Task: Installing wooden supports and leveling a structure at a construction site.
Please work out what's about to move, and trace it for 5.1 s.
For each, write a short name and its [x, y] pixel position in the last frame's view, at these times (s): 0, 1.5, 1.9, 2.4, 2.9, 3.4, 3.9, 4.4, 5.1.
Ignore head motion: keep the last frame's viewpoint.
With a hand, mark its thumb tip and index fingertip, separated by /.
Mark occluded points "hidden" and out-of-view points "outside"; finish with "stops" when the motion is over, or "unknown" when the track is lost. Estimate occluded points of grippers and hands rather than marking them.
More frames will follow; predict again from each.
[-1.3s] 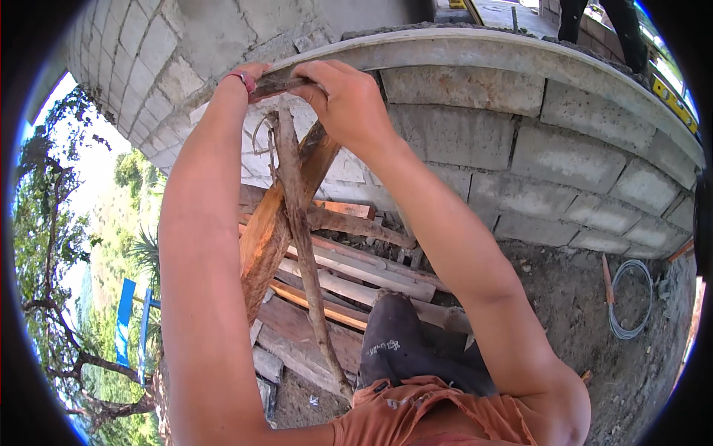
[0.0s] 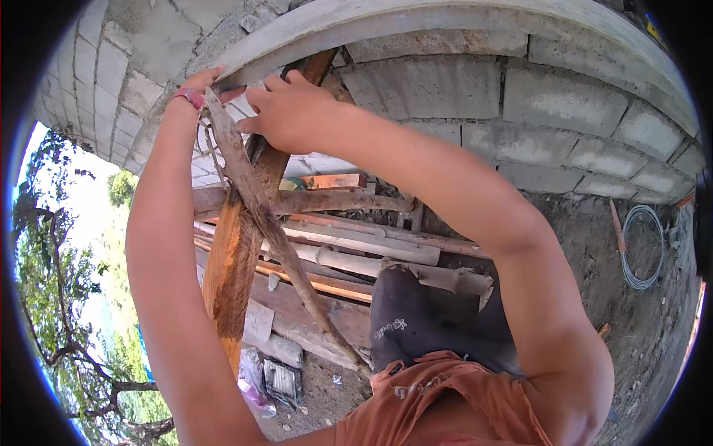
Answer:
long grey cement board: [524, 17] [295, 30] [293, 40] [322, 34] [462, 19] [490, 37] [453, 27] [472, 15] [476, 25]
left hand: [230, 65]/[232, 70] [207, 64]/[214, 69] [216, 67]/[222, 72] [225, 67]/[223, 91] [174, 62]/[153, 67] [295, 92]/[282, 97] [291, 97]/[279, 106] [294, 97]/[277, 106] [300, 97]/[280, 100]
right hand: [273, 128]/[261, 124] [249, 115]/[243, 119] [260, 116]/[259, 115] [321, 109]/[320, 88] [397, 36]/[395, 19] [395, 23]/[384, 2] outside outside [391, 3]/outside

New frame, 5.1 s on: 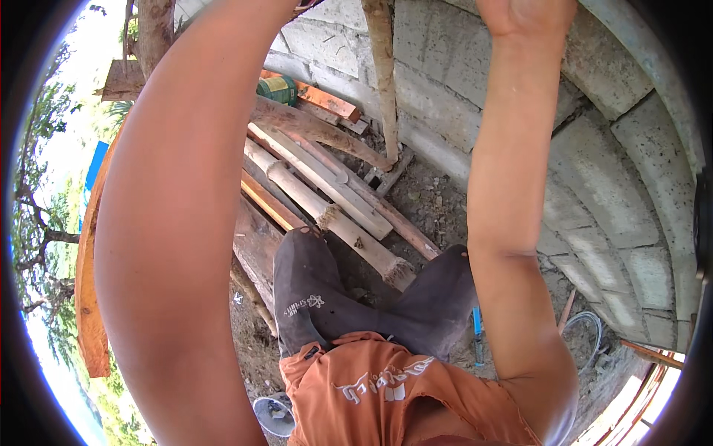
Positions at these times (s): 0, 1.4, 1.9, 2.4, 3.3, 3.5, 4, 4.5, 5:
long grey cement board: [646, 56] [613, 68] [618, 81] [602, 240] stops
blue-handled claw hammer: [477, 329] [477, 329] [477, 329] [477, 329] [477, 329] [477, 329] [477, 329] [461, 315] [462, 355]
left hand: outside [373, 36]/outside [387, 148]/[377, 108] [178, 268]/[159, 258] [160, 214]/[139, 180] [346, 232]/[347, 212] [370, 235]/[375, 224] [384, 256]/[388, 246] [372, 342]/[373, 331]

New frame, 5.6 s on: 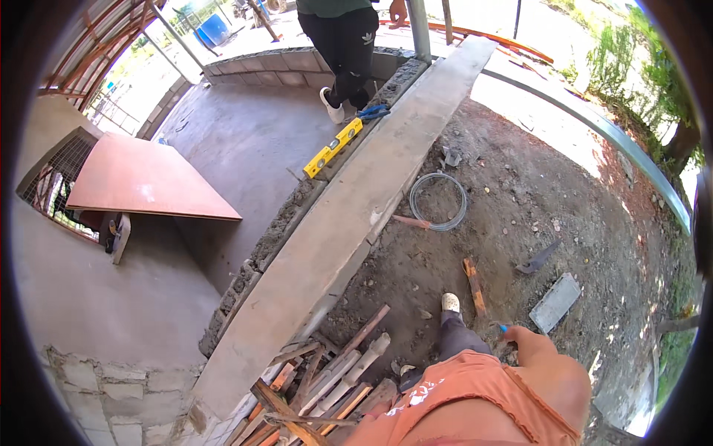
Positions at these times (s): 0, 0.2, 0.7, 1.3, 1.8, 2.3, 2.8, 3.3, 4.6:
long grey cement board: [351, 206] [351, 206] [351, 206] [351, 206] [384, 207] [380, 202] [372, 204] [359, 246] [384, 219]
blue-handled claw hammer: [502, 328] [507, 314] [512, 261] [513, 276] [492, 188] [442, 149] [426, 145] [439, 145] [439, 141]
left hand: [398, 403]/[396, 404] [404, 380]/[404, 384] [382, 285]/[383, 291] [340, 270]/[350, 266] [336, 269]/[342, 260] [327, 276]/[332, 269] [324, 274]/[330, 268] [334, 293]/[341, 295] [316, 240]/[293, 238]
right hand: [501, 341]/[505, 343] [504, 325]/[509, 327] [506, 270]/[511, 278] [510, 286]/[514, 292] [484, 189]/[488, 194] [433, 142]/[430, 148] [418, 138]/[418, 142] [428, 131]/[424, 136] [429, 132]/[429, 136]

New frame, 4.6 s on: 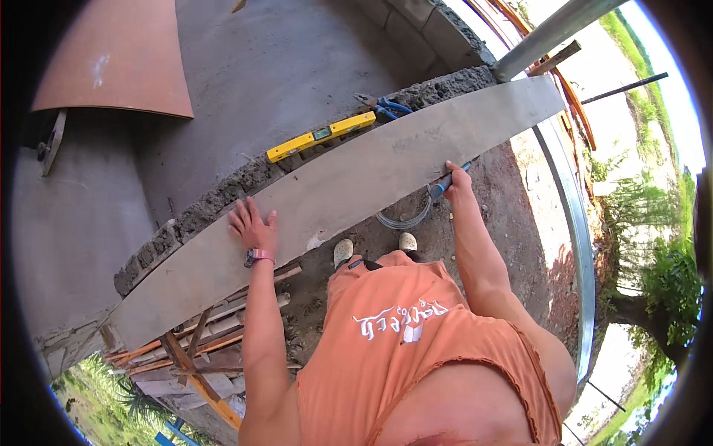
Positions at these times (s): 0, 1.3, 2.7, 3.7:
long grey cement board: [345, 184] [378, 180] [459, 134] [442, 137]
blue-handled claw hammer: [451, 178] [460, 193] [558, 202] [573, 202]
left hand: [261, 216]/[237, 203] [264, 211]/[241, 199] [337, 185]/[343, 175] [323, 189]/[331, 180]
right hand: [449, 162]/[446, 163] [456, 174]/[451, 177] [549, 219]/[554, 216] [455, 135]/[451, 139]

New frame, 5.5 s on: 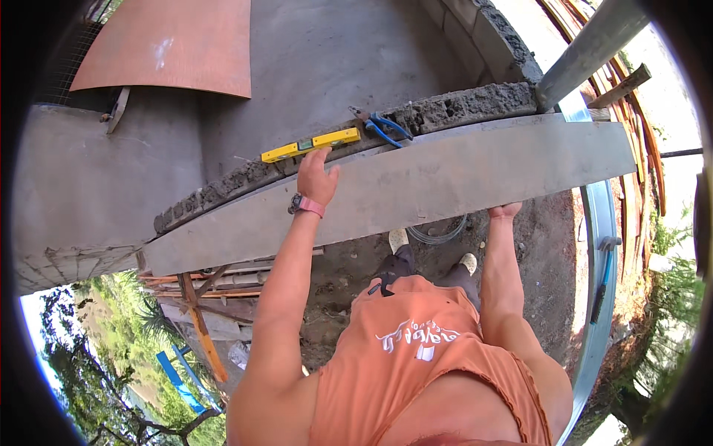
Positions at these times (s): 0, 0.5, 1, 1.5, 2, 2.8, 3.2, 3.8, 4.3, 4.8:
long grey cement board: [356, 198] [351, 204] [374, 199] [386, 190] [377, 178] [351, 189] [369, 178] [375, 156] [383, 146] [362, 171]
left hand: [338, 174]/[333, 160] [321, 153]/[322, 137] [368, 144]/[377, 123] [378, 141]/[379, 114] [418, 221]/[435, 192] [411, 213]/[415, 168] [399, 213]/[409, 168] [377, 202]/[389, 158] [404, 198]/[401, 156] [405, 312]/[410, 314]
right hand: [522, 183]/[511, 167] [523, 187]/[512, 172] [523, 188]/[513, 171] [517, 182]/[507, 167] [525, 186]/[509, 164] [510, 172]/[501, 164] [496, 168]/[489, 160] [482, 243]/[471, 240] [503, 344]/[499, 344] [478, 353]/[475, 352]

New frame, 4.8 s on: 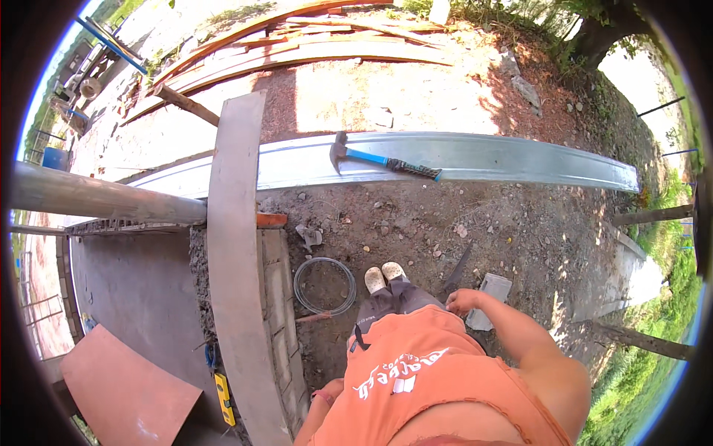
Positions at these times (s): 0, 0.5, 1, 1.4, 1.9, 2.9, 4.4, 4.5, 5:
left hand: [355, 387]/[362, 381] [366, 325]/[371, 322] [349, 318]/[351, 315] [364, 291]/[364, 285] [508, 218]/[505, 214] [594, 255]/[591, 253] [587, 303]/[584, 300] [585, 305]/[583, 302] [564, 356]/[562, 353]
right hand: [446, 307]/[448, 307] [453, 308]/[449, 319] [462, 314]/[456, 321] [491, 317]/[484, 328] [516, 308]/[512, 309] [516, 299]/[517, 294] [539, 271]/[542, 269] [538, 271]/[540, 269] [550, 372]/[546, 371]

